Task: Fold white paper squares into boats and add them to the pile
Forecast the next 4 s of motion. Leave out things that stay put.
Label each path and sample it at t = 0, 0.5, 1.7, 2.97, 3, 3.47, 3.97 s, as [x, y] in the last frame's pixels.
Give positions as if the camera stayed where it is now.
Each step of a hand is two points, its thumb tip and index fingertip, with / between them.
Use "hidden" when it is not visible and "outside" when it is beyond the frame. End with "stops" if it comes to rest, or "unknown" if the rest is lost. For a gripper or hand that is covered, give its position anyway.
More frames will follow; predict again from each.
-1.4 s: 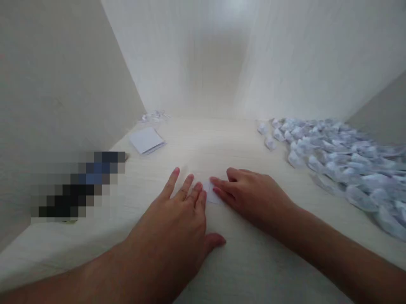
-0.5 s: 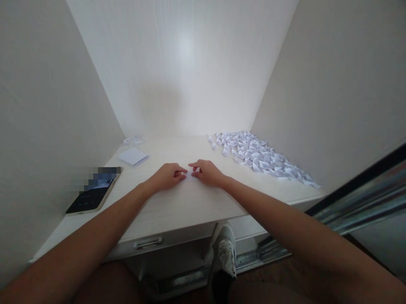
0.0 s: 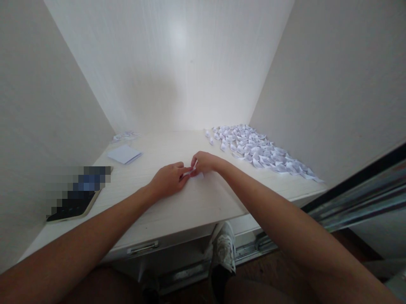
left hand: [188, 174]/[193, 170] [190, 174]/[192, 173] [190, 175]/[193, 176] [197, 184]/[197, 174] [198, 185]/[197, 174] [197, 185]/[196, 178] [194, 171]/[195, 172]
right hand: [192, 176]/[192, 168] [196, 169]/[197, 170] [198, 174]/[192, 176] [194, 181]/[192, 167] [194, 182]/[192, 168] [207, 194]/[201, 176] [199, 196]/[202, 174]

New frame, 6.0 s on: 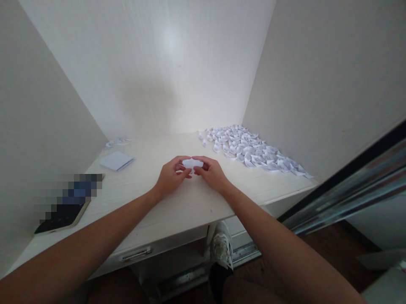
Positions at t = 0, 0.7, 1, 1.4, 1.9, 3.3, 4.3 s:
left hand: [194, 170]/[191, 158] [193, 172]/[189, 160] [192, 170]/[187, 163] [194, 172]/[191, 166] [192, 176]/[192, 166] [194, 167]/[189, 164] [192, 168]/[188, 174]
right hand: [194, 168]/[190, 159] [194, 169]/[189, 159] [194, 169]/[191, 164] [194, 170]/[192, 167] [196, 172]/[193, 168] [194, 168]/[197, 174] [195, 167]/[198, 168]

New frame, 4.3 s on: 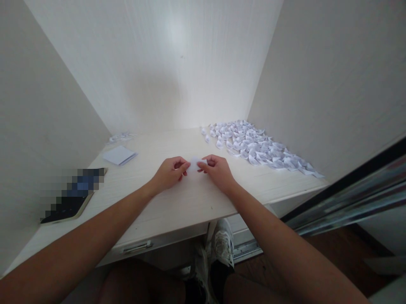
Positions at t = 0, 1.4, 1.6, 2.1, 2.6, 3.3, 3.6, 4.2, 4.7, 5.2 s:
left hand: [192, 164]/[189, 169] [191, 161]/[189, 167] [191, 161]/[189, 167] [192, 160]/[191, 165] [191, 160]/[189, 164] [189, 162]/[187, 166] [189, 161]/[187, 161] stops
right hand: [196, 163]/[199, 163] [201, 157]/[202, 159] [202, 156]/[203, 159] [201, 156]/[202, 156] [200, 158]/[201, 158] [197, 167]/[201, 169] [198, 162]/[202, 163] [204, 161]/[201, 157] [200, 160]/[200, 160] [200, 160]/[203, 159]

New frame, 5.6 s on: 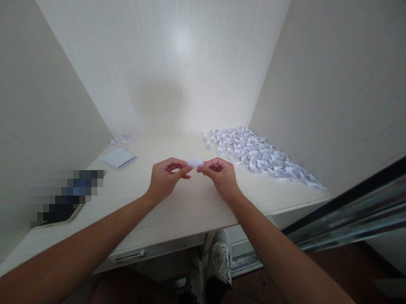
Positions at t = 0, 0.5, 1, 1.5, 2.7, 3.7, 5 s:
folded white paper: [195, 162] [197, 164] [196, 163] [191, 153] [179, 149] [182, 156] [179, 160]
left hand: [192, 168]/[188, 166] [193, 165]/[186, 165] [191, 162]/[181, 160] [187, 155]/[178, 154] [171, 148]/[171, 149] [177, 154]/[175, 161] [176, 157]/[172, 162]
right hand: [198, 167]/[204, 166] [198, 166]/[206, 161] [199, 164]/[206, 162] [196, 156]/[202, 159] [186, 149]/[187, 154] [189, 157]/[187, 162] [179, 163]/[180, 155]

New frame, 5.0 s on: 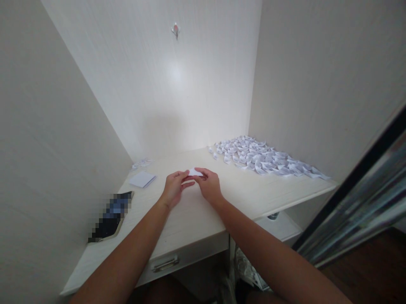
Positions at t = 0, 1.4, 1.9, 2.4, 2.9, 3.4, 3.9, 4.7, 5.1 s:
left hand: [191, 170]/[188, 175] [194, 174]/[189, 169] [195, 173]/[188, 169] [200, 175]/[197, 173] [193, 171]/[192, 169] [196, 173]/[195, 170] [196, 174]/[192, 166] [196, 174]/[191, 169] [196, 174]/[190, 172]
right hand: [194, 175]/[194, 168] [194, 174]/[195, 169] [195, 175]/[195, 167] [201, 174]/[199, 167] [202, 173]/[198, 167] [201, 170]/[197, 172] [194, 175]/[189, 179] [196, 175]/[194, 180] [199, 173]/[205, 171]

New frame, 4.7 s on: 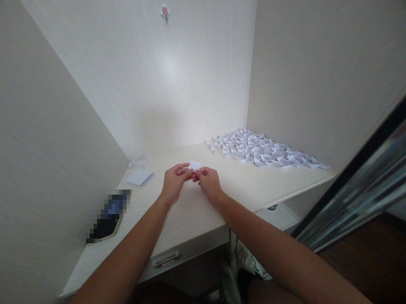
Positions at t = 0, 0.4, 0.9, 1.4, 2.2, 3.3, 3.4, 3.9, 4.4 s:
folded white paper: [195, 166] [195, 167] [199, 168] stops
left hand: [195, 169]/[190, 165] [194, 169]/[188, 168] [199, 174]/[197, 170] [199, 176]/[196, 169] [199, 174]/[197, 169] stops
right hand: [195, 171]/[193, 175] [198, 168]/[204, 165] [203, 172]/[201, 167] [202, 174]/[201, 168] [200, 173]/[201, 170] [202, 170]/[204, 170] stops

